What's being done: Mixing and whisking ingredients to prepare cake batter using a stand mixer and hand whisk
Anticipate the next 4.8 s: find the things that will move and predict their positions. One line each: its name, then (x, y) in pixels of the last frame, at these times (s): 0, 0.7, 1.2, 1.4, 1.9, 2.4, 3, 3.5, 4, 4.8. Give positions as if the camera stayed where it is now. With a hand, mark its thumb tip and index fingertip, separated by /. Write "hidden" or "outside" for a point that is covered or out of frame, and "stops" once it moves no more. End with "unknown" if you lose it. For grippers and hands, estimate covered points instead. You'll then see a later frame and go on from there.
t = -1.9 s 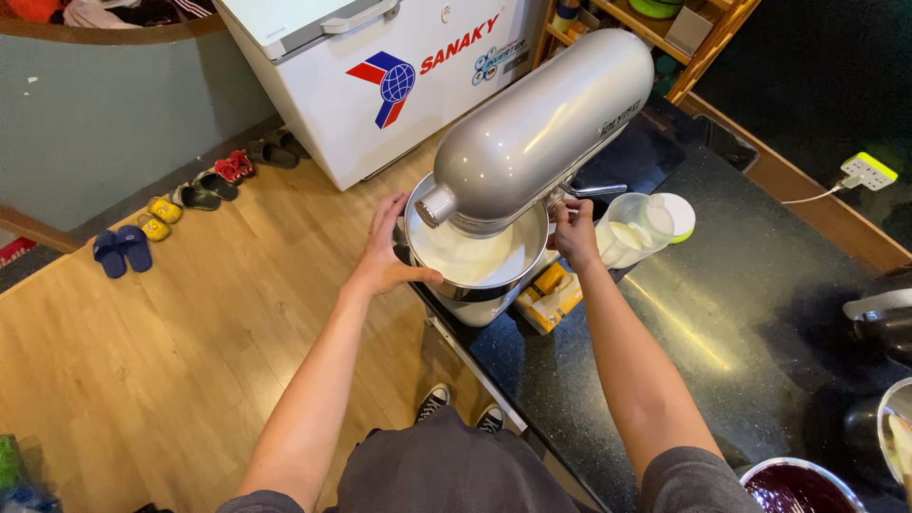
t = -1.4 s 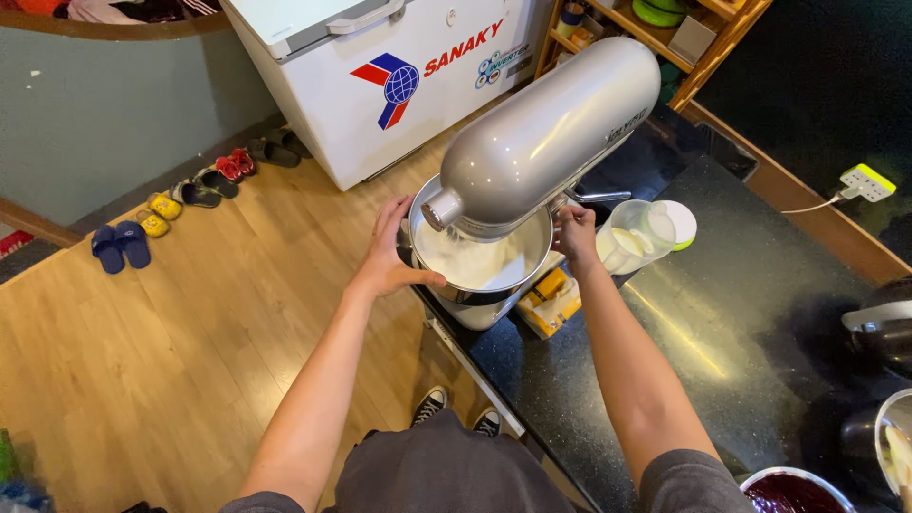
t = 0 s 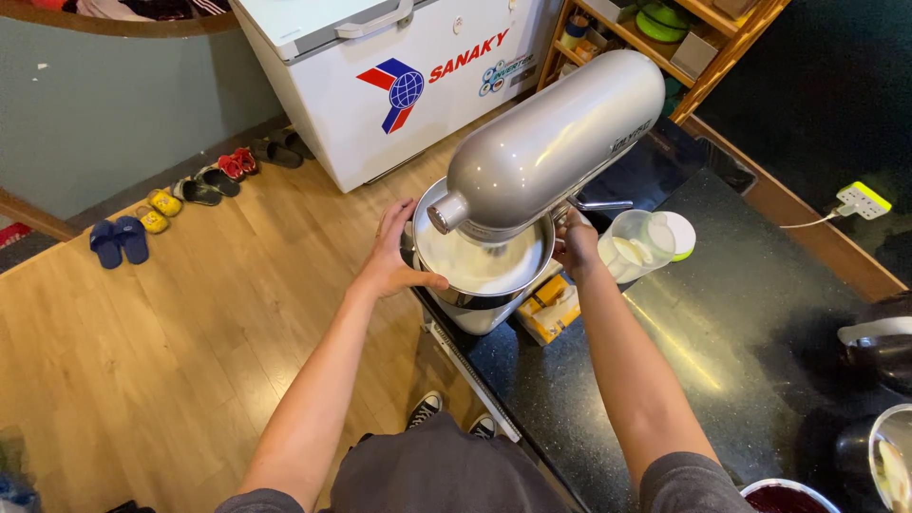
steel bowl of dark red batter: (787, 500) (787, 500) (787, 500) (787, 500) (787, 500) (787, 500) (787, 500) (787, 500) (787, 500) outside
left hand: (445, 293)/(414, 206) (447, 293)/(415, 205) (448, 296)/(415, 206) (445, 295)/(414, 207) (445, 289)/(412, 200) (442, 287)/(410, 197) (443, 286)/(411, 199) (438, 329)/(419, 312) (677, 485)/(669, 494) (625, 435)/(625, 449)
right hand: (570, 209)/(564, 223) (574, 210)/(562, 224) (558, 255)/(554, 260) (551, 271)/(547, 275) (548, 267)/(547, 270) (546, 266)/(545, 268) (545, 269)/(541, 275) (563, 335)/(561, 339) outside outside

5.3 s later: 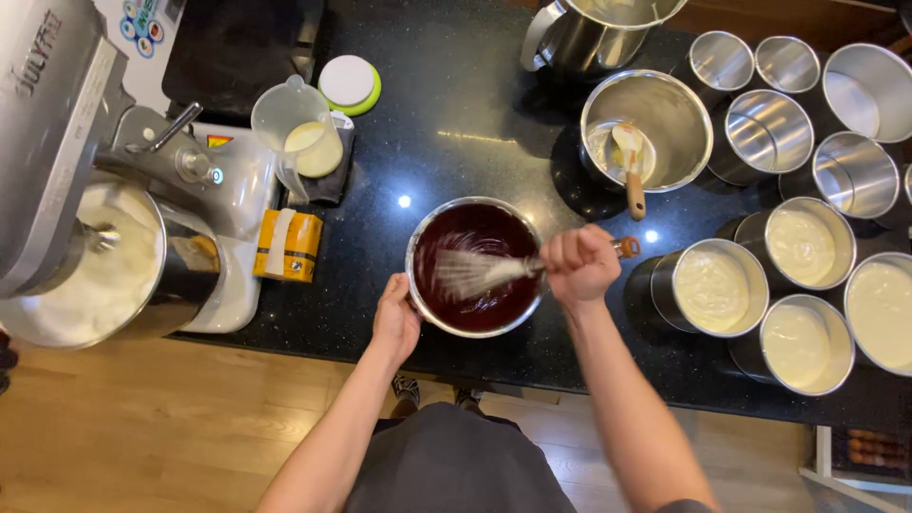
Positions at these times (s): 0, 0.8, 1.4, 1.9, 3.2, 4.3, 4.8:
steel bowl of dark red batter: (476, 268) (492, 278) (481, 274) (465, 264) (454, 254) (491, 291) (483, 271)
wire hand whisk with wooden handle: (527, 266) (537, 218) (480, 240) (509, 258) (490, 254) (537, 223) (519, 227)
left hand: (403, 277)/(410, 286) (419, 285)/(422, 296) (412, 275)/(415, 284) (396, 275)/(399, 283) (383, 268)/(389, 276) (418, 291)/(425, 302) (414, 280)/(420, 289)
right hand: (583, 233)/(590, 255) (546, 185)/(564, 215) (488, 202)/(495, 235) (550, 228)/(563, 251) (515, 224)/(535, 239) (534, 177)/(557, 205) (548, 194)/(569, 218)

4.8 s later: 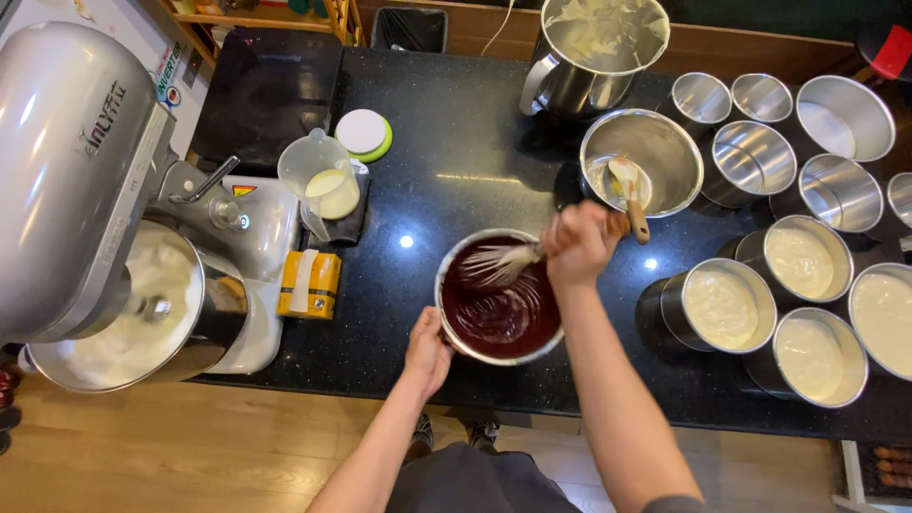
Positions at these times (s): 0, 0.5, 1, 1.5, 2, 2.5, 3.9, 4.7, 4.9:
wire hand whisk with wooden handle: (536, 252) (527, 277) (547, 283) (567, 257) (557, 240) (539, 258) (537, 255) (618, 246) (594, 253)
left hand: (436, 310)/(442, 318) (429, 301)/(433, 310) (423, 301)/(427, 311) (430, 312)/(434, 321) (443, 314)/(447, 324) (436, 305)/(440, 312) (445, 301)/(446, 312) (434, 287)/(441, 297) (435, 287)/(443, 295)
right hand: (564, 218)/(586, 239) (559, 242)/(578, 259) (571, 243)/(594, 257) (579, 199)/(608, 219) (572, 195)/(596, 219) (576, 222)/(591, 242) (508, 224)/(527, 246) (698, 227)/(702, 246) (647, 233)/(646, 256)

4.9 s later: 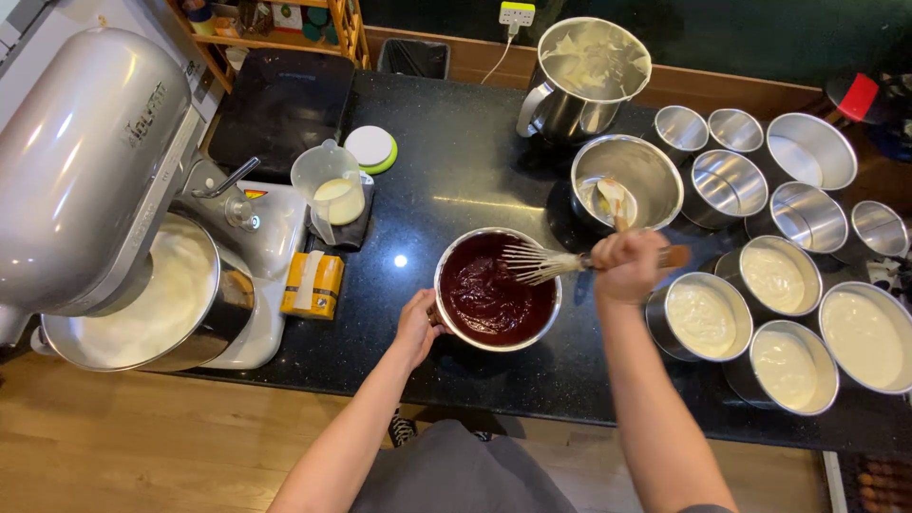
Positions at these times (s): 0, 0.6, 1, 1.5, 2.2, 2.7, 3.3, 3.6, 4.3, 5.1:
steel bowl of dark red batter: (497, 289) (510, 303) (507, 295) (505, 295) (507, 297) (531, 278) stops
wire hand whisk with wooden handle: (584, 262) (521, 258) (578, 253) (639, 246) (573, 308) (568, 289) stops
left hand: (434, 288)/(441, 296) (448, 308)/(452, 318) (434, 299)/(448, 313) (434, 288)/(448, 301) (443, 303)/(450, 305) (469, 335)/(472, 339) (101, 369)/(21, 375) (145, 368)/(15, 312) (140, 370)/(8, 317) (135, 368)/(10, 316)
right hand: (632, 236)/(631, 257) (508, 225)/(527, 247) (600, 225)/(626, 242) (740, 224)/(748, 248) (645, 298)/(631, 325) (617, 352)/(612, 362) (273, 243)/(280, 242) (257, 192)/(259, 204) (245, 215)/(251, 202) (248, 200)/(260, 200)

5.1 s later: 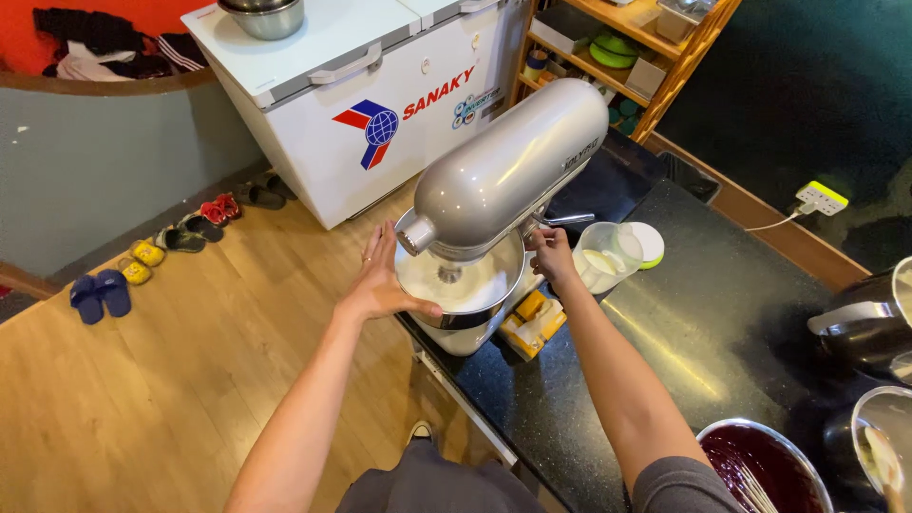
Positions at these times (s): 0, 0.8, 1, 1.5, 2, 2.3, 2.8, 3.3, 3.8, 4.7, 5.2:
silver stand mixer head: (510, 164) (510, 164) (510, 164) (510, 164) (510, 164) (510, 164) (510, 164) (510, 164) (507, 163) (525, 148) (542, 131)
left hand: (444, 317)/(390, 223) (445, 318)/(389, 223) (444, 319)/(388, 224) (444, 319)/(388, 221) (444, 319)/(387, 221) (443, 320)/(387, 221) (444, 319)/(390, 220) (443, 319)/(389, 220) (431, 227)/(413, 214) (471, 159)/(447, 164) (511, 117)/(484, 114)
right hand: (535, 230)/(539, 233) (532, 231)/(538, 231) (531, 232)/(537, 232) (531, 234)/(538, 230) (524, 243)/(538, 233) (533, 231)/(539, 232) (534, 228)/(539, 234) (531, 231)/(541, 229) (572, 190)/(567, 213) (534, 249)/(543, 238) (533, 233)/(526, 238)

